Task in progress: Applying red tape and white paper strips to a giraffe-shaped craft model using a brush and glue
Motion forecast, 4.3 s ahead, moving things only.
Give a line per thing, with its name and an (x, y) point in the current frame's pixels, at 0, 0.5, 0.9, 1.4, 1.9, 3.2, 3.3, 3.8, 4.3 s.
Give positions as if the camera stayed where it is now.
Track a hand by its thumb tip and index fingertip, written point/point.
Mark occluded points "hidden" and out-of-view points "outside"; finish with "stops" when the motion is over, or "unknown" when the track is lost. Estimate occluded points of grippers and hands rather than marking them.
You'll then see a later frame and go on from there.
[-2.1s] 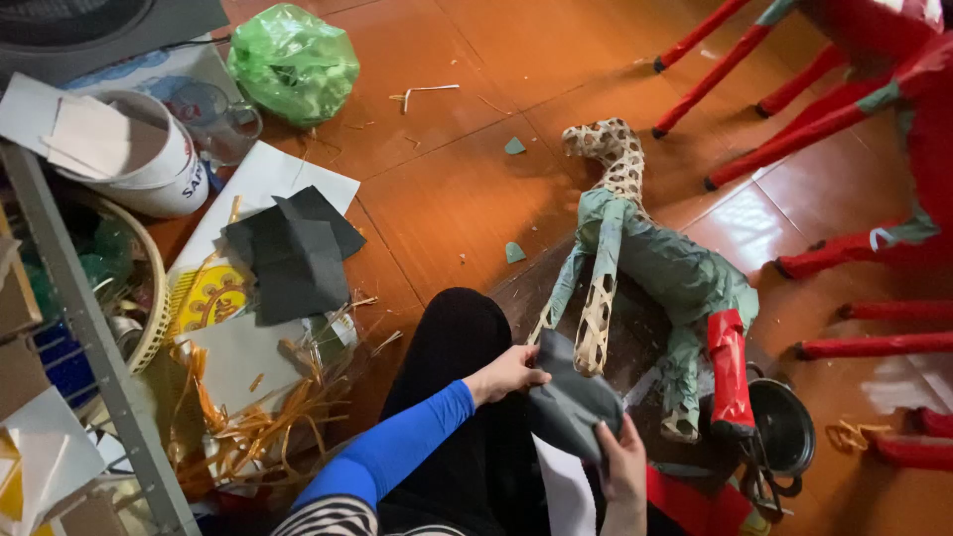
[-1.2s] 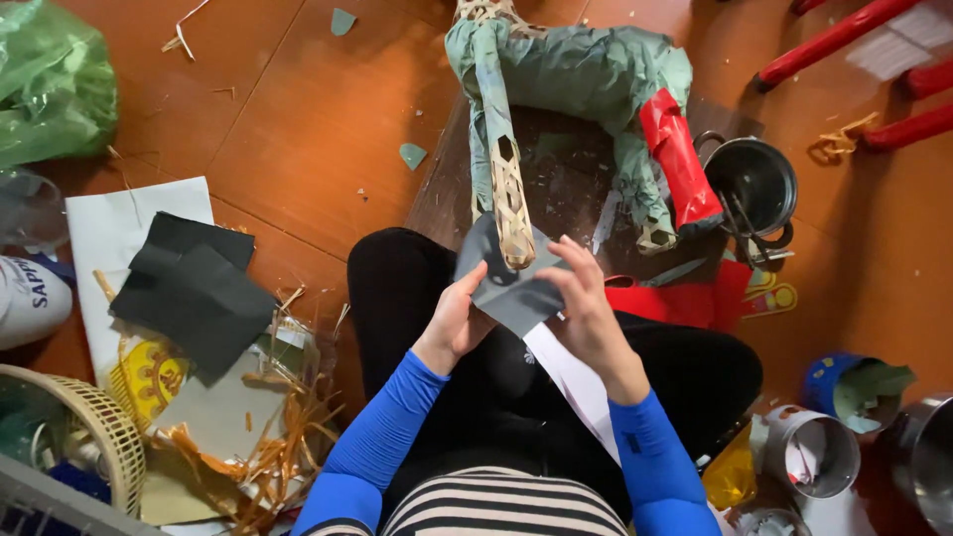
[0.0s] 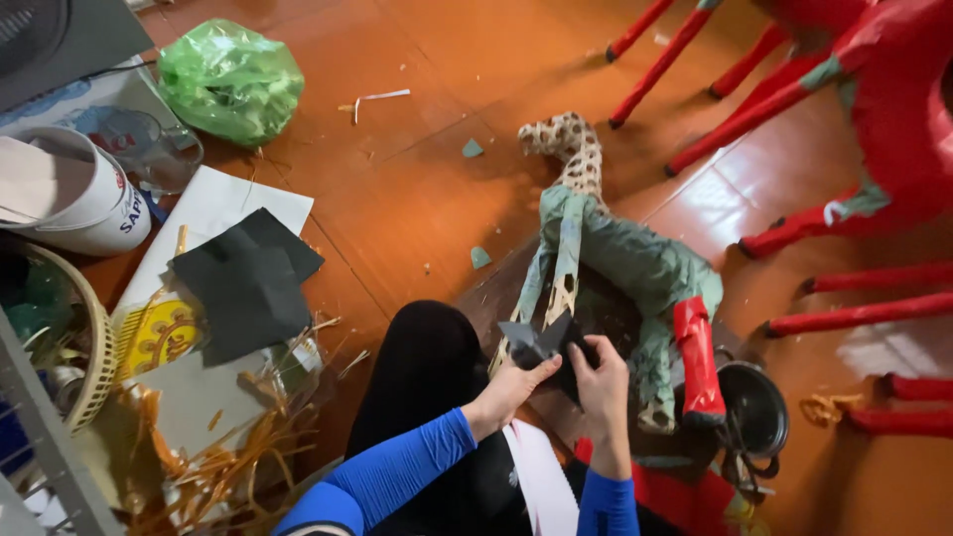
giraffe-shaped craft model: (628, 256) (623, 266) (620, 265) (625, 270) (636, 263) (656, 270) (658, 273) (633, 282) (621, 271)
black paper sheet: (548, 351) (554, 372) (562, 389) (575, 392) (577, 393) (561, 391) (559, 391) (553, 393) (553, 384)
left hand: (569, 360)/(549, 342) (561, 343)/(524, 313) (578, 348)/(546, 317) (577, 350)/(553, 325) (591, 360)/(556, 332) (567, 362)/(550, 339) (572, 365)/(556, 347) (580, 371)/(559, 342) (571, 363)/(561, 338)
right hand: (570, 349)/(579, 339) (565, 355)/(565, 352) (577, 353)/(564, 352) (618, 426)/(624, 404) (578, 402)/(583, 400) (568, 380)/(577, 381) (564, 376)/(573, 376) (571, 361)/(576, 359) (528, 500)/(554, 466)

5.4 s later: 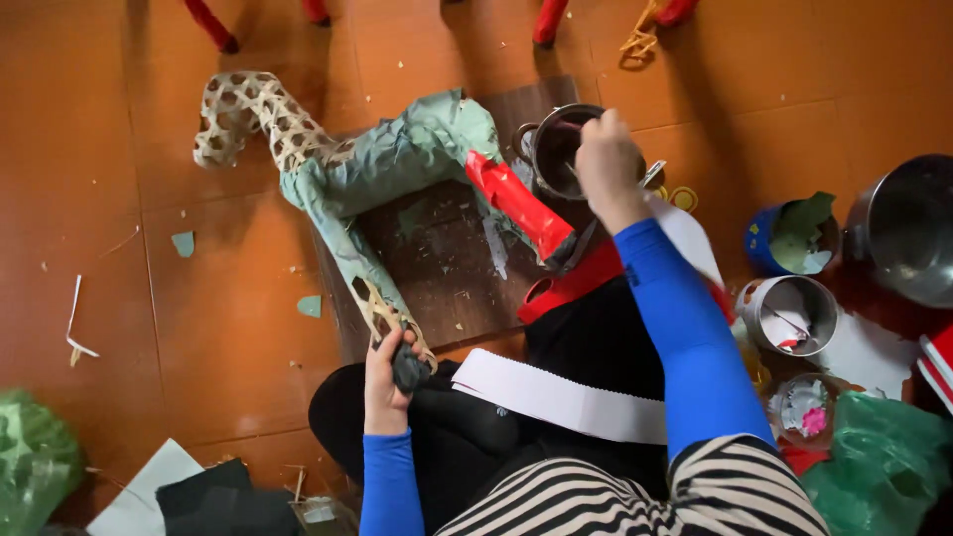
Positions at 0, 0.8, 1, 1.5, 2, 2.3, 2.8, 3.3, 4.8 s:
giraffe-shaped craft model: (390, 161) (369, 163) (359, 176) (359, 162) (359, 162) (359, 162) (366, 149) stops
red tape strip with white backing: (682, 238) (630, 211) (582, 187) (474, 286) (428, 305) (433, 306) (432, 307) (431, 308) (427, 296)
left hand: (396, 326)/(392, 328) (396, 322)/(388, 302) (396, 314)/(390, 298) (326, 321)/(356, 300) (378, 332)/(376, 332) (378, 329)/(377, 332) (379, 330)/(376, 332) (378, 330)/(377, 332) (378, 314)/(382, 316)
right hand: (591, 145)/(594, 140) (558, 192)/(546, 191) (581, 173)/(576, 161) (371, 332)/(361, 331) (392, 326)/(382, 286) (499, 152)/(504, 141) (490, 147)/(497, 146) (490, 139)/(500, 138) (437, 301)/(430, 338)

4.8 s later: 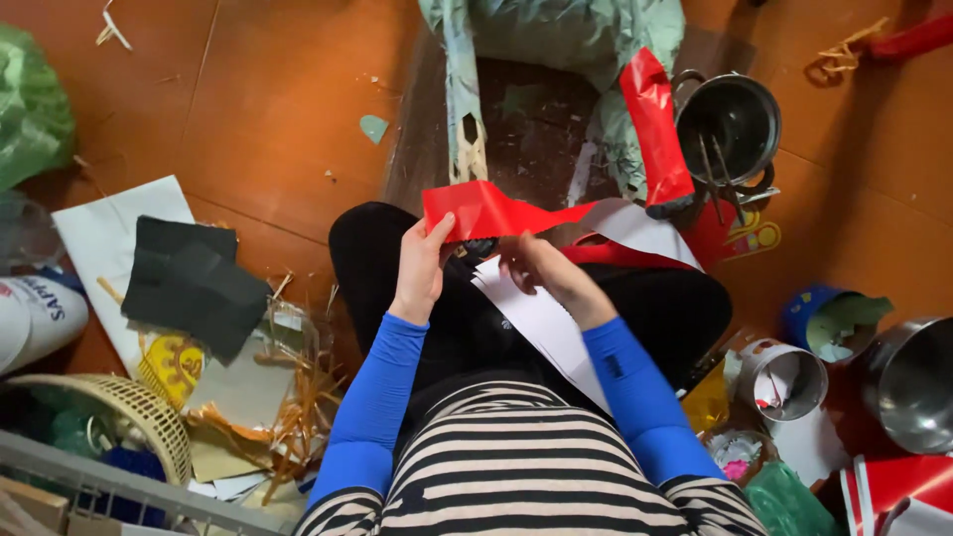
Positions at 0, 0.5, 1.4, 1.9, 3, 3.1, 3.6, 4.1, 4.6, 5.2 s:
giraffe-shaped craft model: (548, 27) (548, 27) (524, 31) (523, 48) (556, 35) (556, 36) (549, 39) (552, 41) (570, 40) (576, 51)
red tape strip with white backing: (506, 216) (529, 206) (507, 200) (471, 212) (559, 149) (542, 175) (515, 189) (474, 190) (461, 191) (507, 121)
left hand: (454, 208)/(453, 212) (464, 210)/(438, 199) (484, 195)/(462, 172) (471, 206)/(459, 182) (516, 180)/(505, 136) (482, 186)/(442, 164) (484, 198)/(459, 179) (487, 203)/(464, 187) (498, 196)/(449, 159) (540, 163)/(533, 79)
right hand: (523, 227)/(491, 258) (503, 225)/(508, 217) (482, 196)/(498, 162) (467, 172)/(468, 176) (504, 194)/(505, 196) (503, 189)/(503, 200) (503, 191)/(487, 203) (483, 180)/(478, 203) (473, 153)/(466, 156) (485, 175)/(497, 177)

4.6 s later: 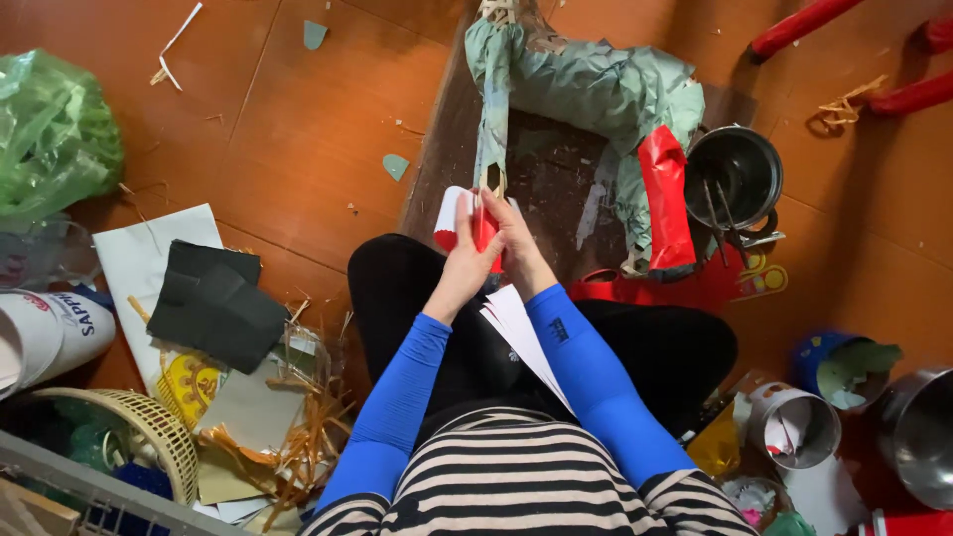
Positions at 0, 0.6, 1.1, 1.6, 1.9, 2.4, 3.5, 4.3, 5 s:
giraffe-shaped craft model: (578, 86) (584, 95) (569, 89) (553, 92) (558, 90) (565, 81) (588, 69) (583, 70) (572, 68)
red tape strip with white backing: (474, 223) (518, 159) (499, 194) (468, 207) (438, 184) (519, 157) (481, 223) (480, 208) (478, 209)
left hand: (508, 230)/(462, 194) (550, 198)/(543, 122) (509, 206)/(476, 180) (513, 206)/(466, 162) (465, 122)/(431, 62) (513, 171)/(480, 142) (517, 108)/(524, 27) (497, 145)/(481, 125) (471, 125)/(449, 72)
right hand: (486, 189)/(479, 190) (497, 208)/(509, 210) (525, 206)/(519, 220) (479, 145)/(469, 170) (488, 162)/(516, 127) (519, 162)/(516, 171) (492, 151)/(494, 132) (503, 123)/(487, 127) (535, 134)/(541, 109)

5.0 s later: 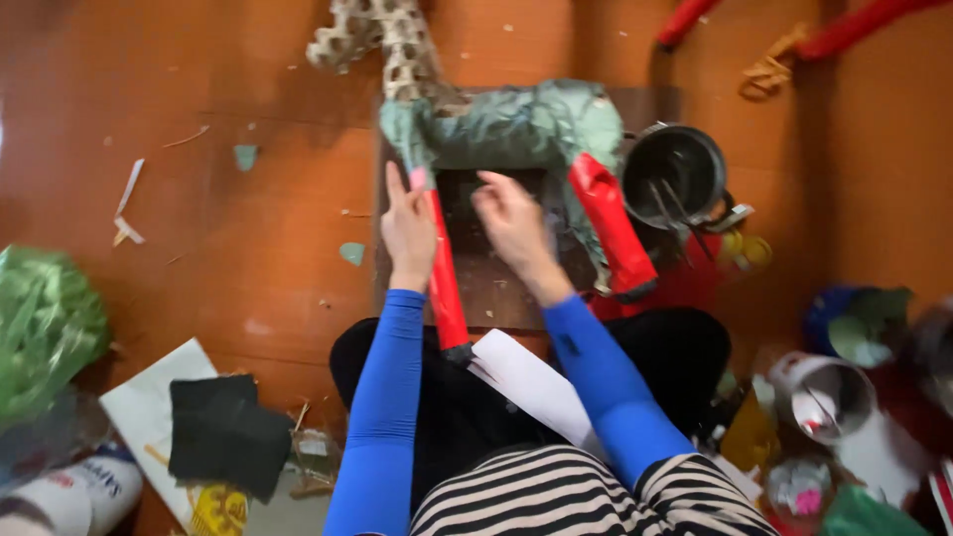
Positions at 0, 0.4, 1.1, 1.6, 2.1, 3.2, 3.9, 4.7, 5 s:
giraffe-shaped craft model: (499, 131) (495, 133) (505, 135) (528, 139) (521, 133) (527, 121) (530, 104) (534, 90) (537, 81)
red tape strip with white backing: (444, 275) (452, 290) (441, 281) (439, 281) (428, 285) (417, 291) (422, 296) (381, 328) (381, 328)
thin glue brush: (677, 208) (670, 208) (661, 205) (458, 233) (441, 210) (674, 221) stops
left hand: (420, 201)/(387, 162) (443, 212)/(414, 178) (412, 193)/(406, 175) (396, 192)/(417, 175) (381, 191)/(407, 172) (415, 177)/(408, 149) (472, 160)/(465, 143) (382, 306)/(379, 299) (382, 306)/(383, 303)
right hand: (478, 198)/(479, 175) (663, 233)/(665, 223) (692, 254)/(678, 238) (495, 262)/(480, 242) (488, 240)/(474, 226) (439, 173)/(449, 177) (451, 178)/(446, 177) (597, 154)/(623, 133) (623, 133)/(612, 154)

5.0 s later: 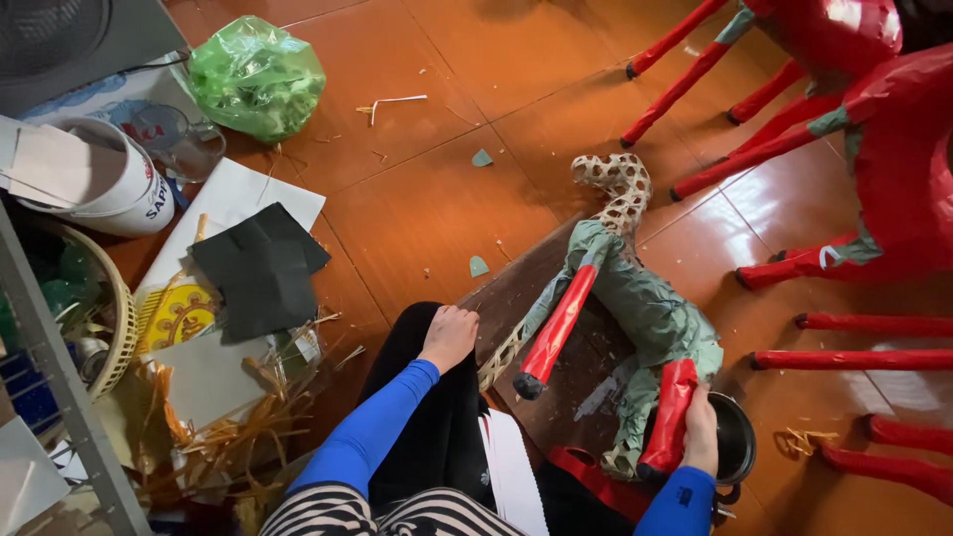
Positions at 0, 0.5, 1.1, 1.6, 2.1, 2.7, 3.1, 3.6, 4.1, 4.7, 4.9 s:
giraffe-shaped craft model: (648, 305) (647, 309) (640, 310) (672, 174) (574, 212) (581, 250) (565, 259) (603, 273) stops
black paper sheet: (268, 290) (268, 290) (268, 290) (268, 290) (268, 290) (268, 290) (268, 290) (268, 290) (288, 303) (263, 307) (324, 299)
left hand: (476, 322)/(474, 321) (477, 323)/(470, 327) (506, 345)/(490, 336) (491, 278)/(533, 280) (559, 348)/(555, 307) (542, 332)/(536, 322) (414, 306)/(417, 296) (359, 301)/(355, 320) (345, 314)/(312, 293) (302, 307)/(292, 319) (327, 305)/(321, 303)
right hand: (709, 381)/(683, 387) (700, 388)/(681, 394) (596, 341)/(554, 338) (699, 404)/(647, 331) (508, 377)/(532, 359) (604, 485)/(604, 481) outside (632, 516)/(636, 514) (630, 522)/(638, 525) (620, 508)/(623, 511) (608, 490)/(613, 487)

